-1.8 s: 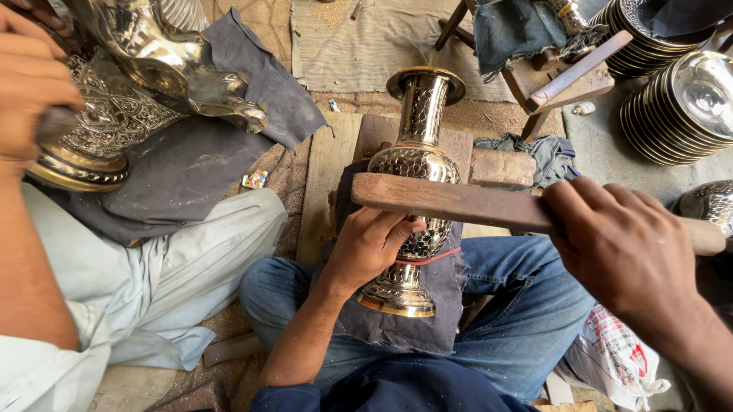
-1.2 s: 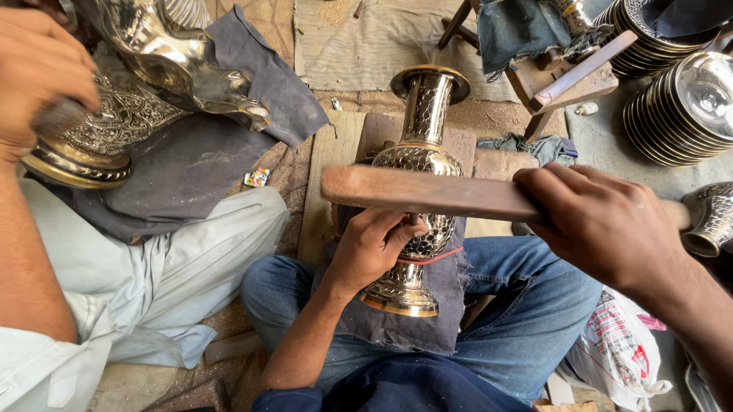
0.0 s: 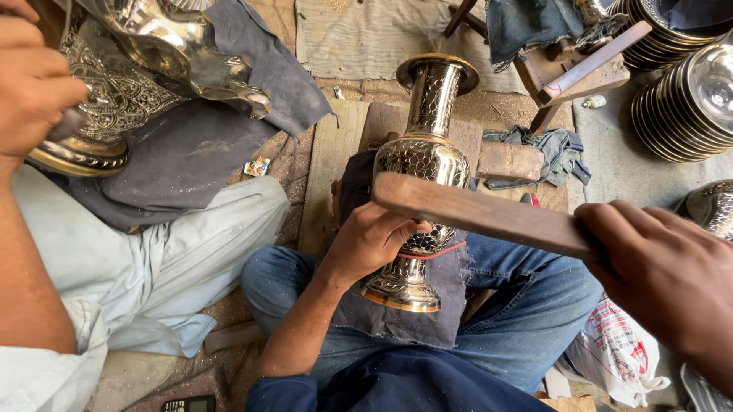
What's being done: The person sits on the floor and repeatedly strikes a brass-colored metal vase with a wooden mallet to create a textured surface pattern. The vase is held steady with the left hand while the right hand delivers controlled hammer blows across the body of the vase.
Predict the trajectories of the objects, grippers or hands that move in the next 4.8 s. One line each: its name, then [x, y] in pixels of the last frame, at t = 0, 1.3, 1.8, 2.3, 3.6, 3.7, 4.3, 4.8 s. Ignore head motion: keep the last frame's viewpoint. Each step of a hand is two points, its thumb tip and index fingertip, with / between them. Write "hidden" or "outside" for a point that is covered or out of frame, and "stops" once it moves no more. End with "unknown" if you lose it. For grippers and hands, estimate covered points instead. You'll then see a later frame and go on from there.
long wooden mallet stick: [538, 228] [524, 240] [508, 245] [540, 246] [503, 246] [461, 245] [532, 265] [628, 176]
small metal chisel: [417, 222] hidden hidden hidden hidden hidden hidden [407, 242]
left hand: [426, 230]/[430, 212] [408, 235]/[407, 223] [406, 233]/[399, 208] [416, 235]/[421, 220] [411, 238]/[412, 224] [407, 237]/[409, 223] [415, 245]/[424, 243] [417, 244]/[420, 227]
right hand: [580, 256]/[584, 228] [530, 252]/[545, 229] [547, 251]/[561, 238] [558, 263]/[576, 249] [513, 247]/[522, 233] [516, 251]/[520, 233] [550, 278]/[566, 264] [521, 266]/[534, 244]

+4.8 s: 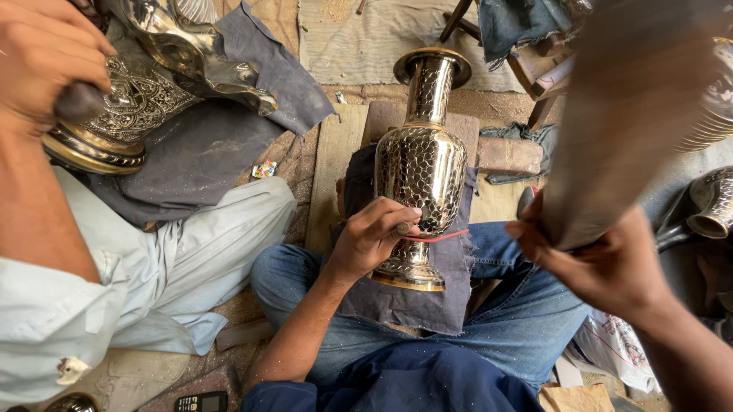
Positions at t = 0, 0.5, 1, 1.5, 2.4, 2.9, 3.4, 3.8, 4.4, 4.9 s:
long wooden mallet stick: [607, 149] [472, 219] [483, 219] [499, 226] [552, 255] [526, 214] [408, 198] [499, 198] [448, 220] [409, 235]
small metal chisel: [405, 228] hidden hidden hidden hidden [381, 226] [370, 233] hidden hidden hidden
left hand: [415, 230]/[417, 212] [409, 218]/[399, 210] [407, 220]/[414, 210] [405, 228]/[415, 211] [412, 225]/[416, 219] [400, 229]/[389, 219] [397, 222]/[387, 203] [397, 232]/[393, 218] [397, 231]/[398, 220] [399, 226]/[391, 211]
right hand: [513, 240]/[524, 219] [509, 225]/[519, 207] [521, 228]/[529, 206] [532, 235]/[541, 215] [569, 263]/[581, 246] [548, 247]/[563, 200] [487, 220]/[482, 174] [507, 215]/[473, 175] [503, 219]/[488, 192] [485, 240]/[478, 194]

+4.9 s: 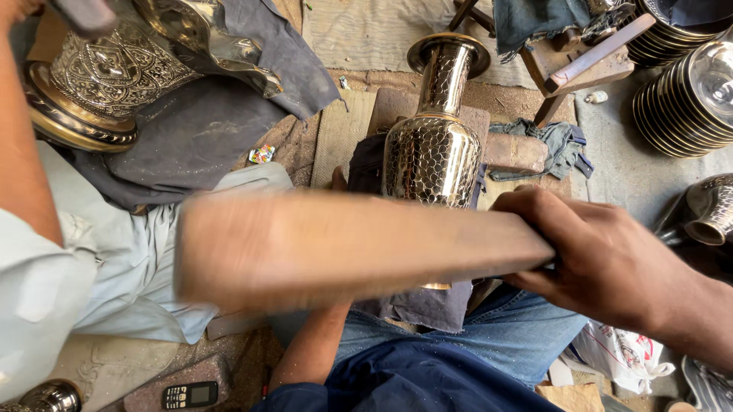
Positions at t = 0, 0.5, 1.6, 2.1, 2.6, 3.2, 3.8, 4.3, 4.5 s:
long wooden mallet stick: [424, 244] [475, 227] [528, 235] [532, 245] [553, 257] [568, 267] [560, 265] [579, 198] [558, 206]
small metal chisel: hidden hidden hidden hidden hidden hidden hidden [362, 214] [381, 212]
left hand: [407, 231]/[400, 215] [408, 239]/[403, 217] [408, 229]/[406, 219] [405, 230]/[406, 216] [409, 239]/[404, 216] [412, 237]/[410, 218] [412, 241]/[422, 220] [382, 216]/[374, 202] [400, 218]/[394, 200]
right hand: [505, 254]/[499, 205] [547, 235]/[512, 198] [577, 245]/[534, 198] [578, 254]/[539, 206] [580, 265]/[567, 225] [601, 279]/[598, 242] [588, 270]/[602, 243] [596, 243]/[622, 200] [581, 240]/[606, 192]

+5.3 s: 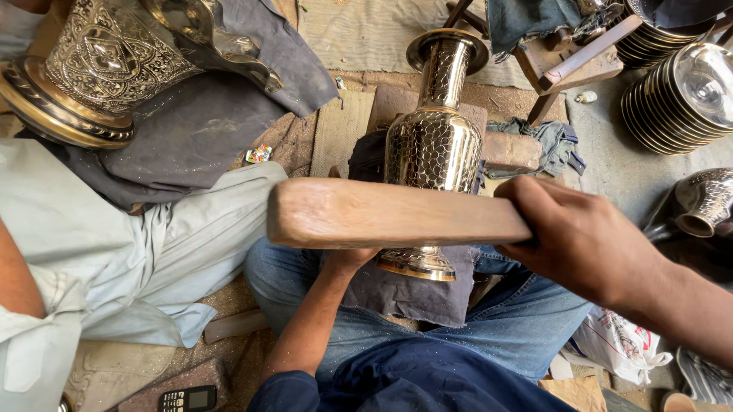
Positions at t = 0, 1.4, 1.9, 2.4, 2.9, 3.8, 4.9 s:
long wooden mallet stick: [447, 219] [544, 209] [418, 194] [499, 210] [518, 210] [550, 243] [634, 251]
left hand: [400, 225]/[389, 197] [398, 213]/[393, 204] [398, 221]/[390, 203] [398, 223]/[395, 203] [394, 219]/[389, 205] [403, 218]/[411, 215] [412, 28]/[406, 40]
right hand: [511, 229]/[507, 194] [567, 219]/[562, 194] [496, 227]/[501, 184] [517, 217]/[522, 190] [539, 221]/[542, 191] [586, 251]/[582, 228] [575, 266]/[587, 260]

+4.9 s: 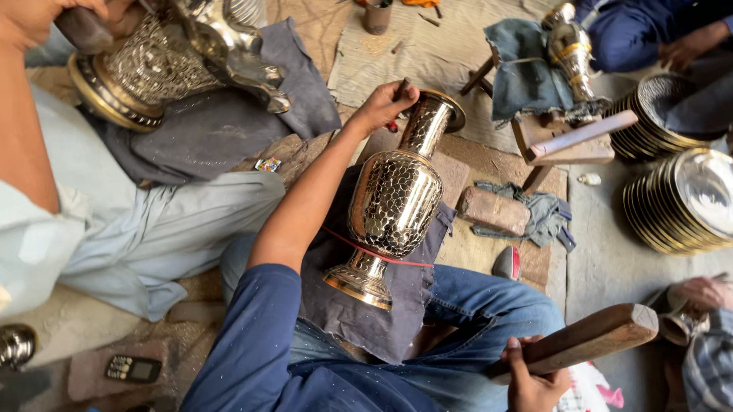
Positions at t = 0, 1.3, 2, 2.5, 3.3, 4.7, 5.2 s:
long wooden mallet stick: [573, 346] [360, 288] [362, 292] [368, 301] [466, 370] [479, 301] [468, 294]
small metal chisel: [400, 92] [310, 188] [297, 177] [284, 164] [311, 193] hidden hidden
brass vase with honeycomb pattern: [397, 197] [390, 199] [390, 199] [390, 199] [390, 199] [377, 200] [375, 204]
left hand: [419, 92]/[417, 101] [327, 183]/[319, 187] [323, 214]/[323, 212] [293, 168]/[294, 159] [317, 197]/[313, 171] [383, 251]/[398, 228] [375, 239]/[390, 226]
right hand: [514, 344]/[527, 342] [369, 311]/[378, 283] [372, 315]/[378, 286] [373, 318]/[382, 294] [388, 326]/[405, 298] [475, 315]/[477, 273] [467, 310]/[480, 267]

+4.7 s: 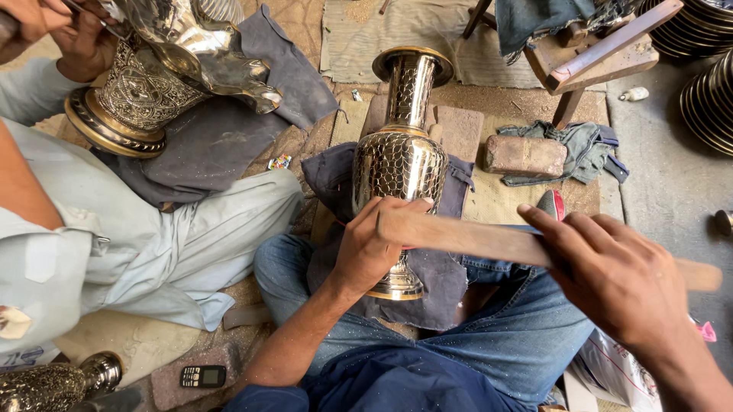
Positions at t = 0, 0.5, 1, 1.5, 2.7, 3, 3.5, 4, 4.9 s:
long wooden mallet stick: [544, 251] [528, 247] [527, 235] [523, 252] [575, 216] [624, 227] [616, 233] [553, 242] [619, 230]
small metal chisel: hidden hidden [417, 217] [411, 217] [423, 221] [429, 222] [432, 220] stops
left hand: [419, 231]/[425, 205] [408, 221]/[417, 204] [418, 225]/[427, 199] [420, 227]/[432, 214] [421, 237]/[431, 206] [422, 239]/[440, 210] [420, 238]/[439, 209] [423, 236]/[443, 203] [424, 231]/[437, 203]
right hand: [544, 266]/[532, 221] [533, 264]/[533, 214] [536, 269]/[553, 217] [549, 295]/[551, 239] [518, 255]/[530, 241] [522, 256]/[528, 253] [522, 257]/[530, 238] [531, 275]/[557, 240] [534, 240]/[560, 221]

